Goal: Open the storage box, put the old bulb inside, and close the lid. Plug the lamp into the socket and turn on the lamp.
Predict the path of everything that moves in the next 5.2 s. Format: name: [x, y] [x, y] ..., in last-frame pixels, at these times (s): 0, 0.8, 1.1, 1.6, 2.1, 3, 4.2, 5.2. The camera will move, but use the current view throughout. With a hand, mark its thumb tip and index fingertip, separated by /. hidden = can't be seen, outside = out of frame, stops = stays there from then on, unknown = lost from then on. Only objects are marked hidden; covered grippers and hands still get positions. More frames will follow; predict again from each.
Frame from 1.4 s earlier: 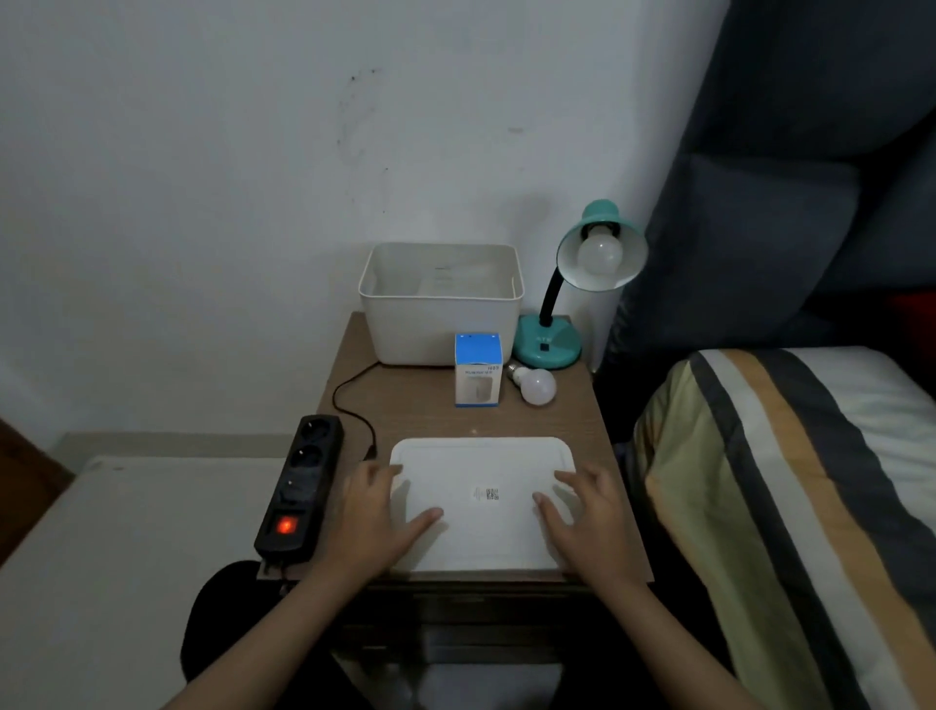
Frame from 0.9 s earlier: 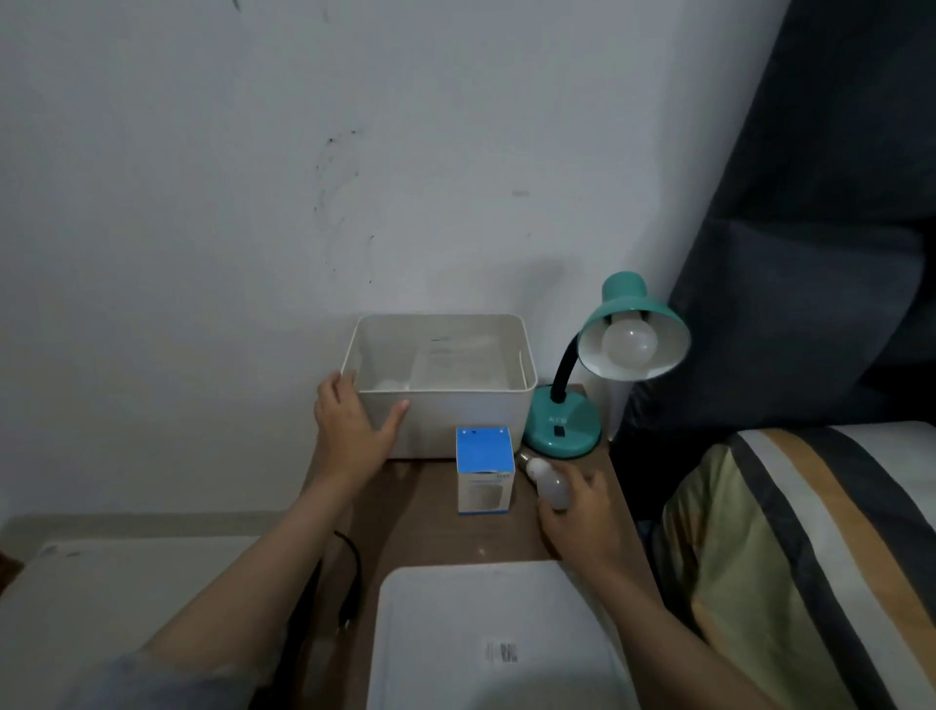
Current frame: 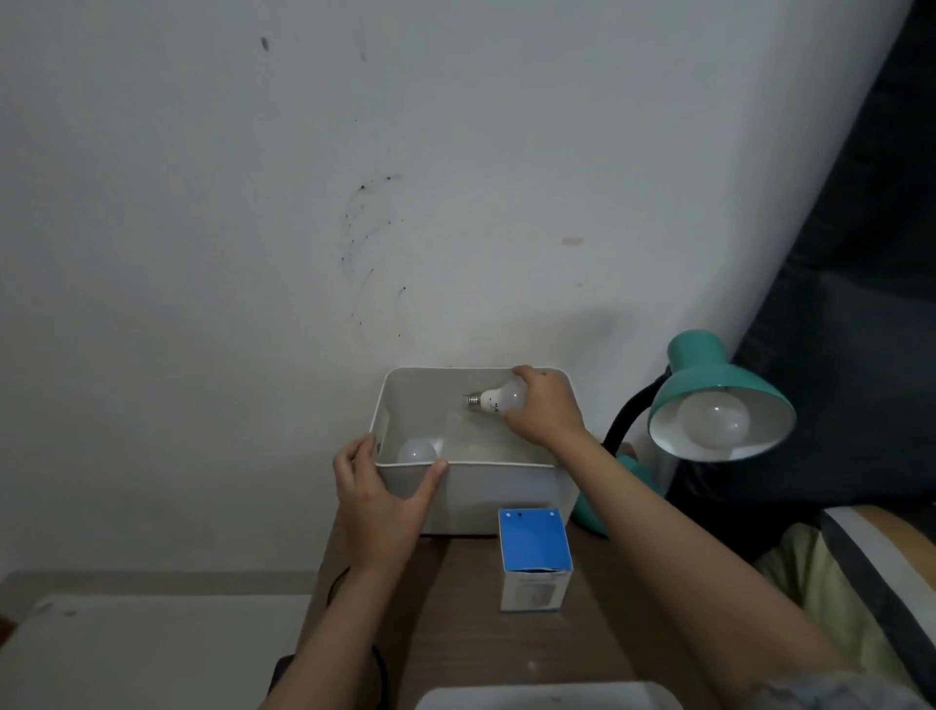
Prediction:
white light bulb: [502, 398] [521, 436] [521, 436] [521, 436] hidden hidden hidden hidden
white storage box lid: [548, 698] outside outside [507, 550] [481, 412] [479, 407] [481, 417] [481, 417]
black lamp plug: outside outside outside outside outside outside outside [301, 681]
left hand: [441, 464]/[377, 431] outside outside outside/[394, 654] [440, 463]/[394, 440] [435, 447]/[398, 429] outside outside
right hand: [508, 408]/[515, 370] outside outside [616, 689]/[640, 617] [540, 448]/[562, 459] [527, 438]/[541, 421] [373, 696]/[363, 684] [287, 690]/[280, 677]

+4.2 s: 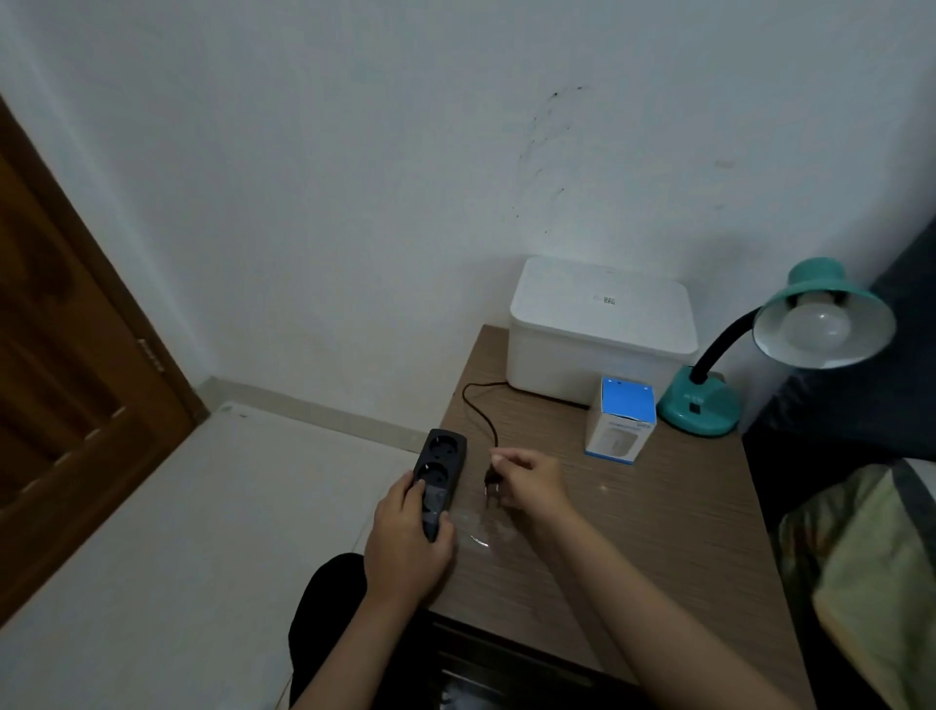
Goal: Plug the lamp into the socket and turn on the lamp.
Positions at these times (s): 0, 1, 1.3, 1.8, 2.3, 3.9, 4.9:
black lamp plug: [491, 480] [449, 439] [443, 443] stops
left hand: [446, 519]/[424, 485] [446, 522]/[425, 489] [446, 524]/[425, 488] [444, 522]/[421, 487] [641, 516]/[627, 464] [692, 456]/[675, 410] [692, 455]/[675, 407]
right hand: [494, 458]/[488, 451] [440, 440]/[437, 430] [438, 450]/[433, 441] [467, 469]/[458, 446] [664, 492]/[664, 479] [701, 423]/[693, 411] [700, 423]/[696, 403]

